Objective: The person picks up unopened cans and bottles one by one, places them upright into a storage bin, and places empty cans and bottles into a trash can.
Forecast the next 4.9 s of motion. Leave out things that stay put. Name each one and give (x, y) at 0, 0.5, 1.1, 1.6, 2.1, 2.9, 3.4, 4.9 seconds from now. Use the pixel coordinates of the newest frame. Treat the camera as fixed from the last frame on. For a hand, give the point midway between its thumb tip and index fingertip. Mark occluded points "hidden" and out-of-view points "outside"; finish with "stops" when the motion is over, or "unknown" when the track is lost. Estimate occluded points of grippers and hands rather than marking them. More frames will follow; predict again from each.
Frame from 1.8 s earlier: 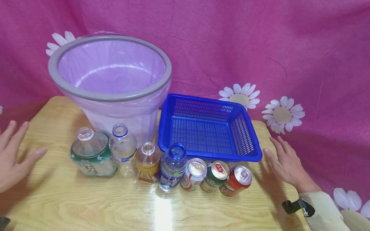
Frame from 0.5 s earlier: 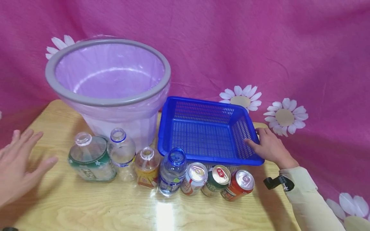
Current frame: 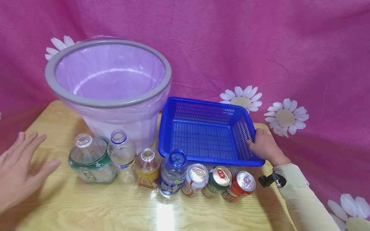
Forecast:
left hand: (59, 145) (62, 145) (66, 145) (62, 144) (74, 148) (86, 148) (95, 149) (105, 148)

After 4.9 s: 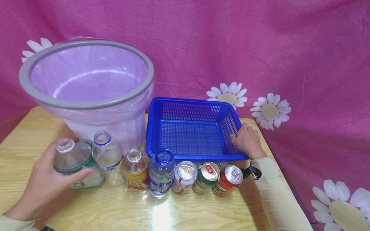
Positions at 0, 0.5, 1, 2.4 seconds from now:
large clear bottle with green label: (78, 166) (78, 166) (77, 168) (46, 163)
left hand: (90, 154) (90, 154) (89, 157) (56, 150)

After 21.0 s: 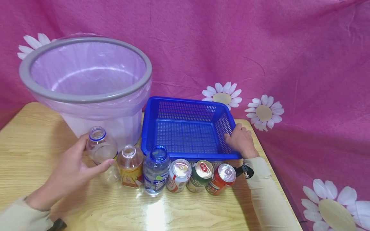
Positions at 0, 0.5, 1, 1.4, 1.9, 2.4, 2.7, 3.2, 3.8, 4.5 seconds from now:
clear bottle with blue neck ring: (104, 157) (104, 156) (104, 156) (104, 156) (105, 157) (106, 157) (106, 157) (106, 157) (103, 156) (97, 154)

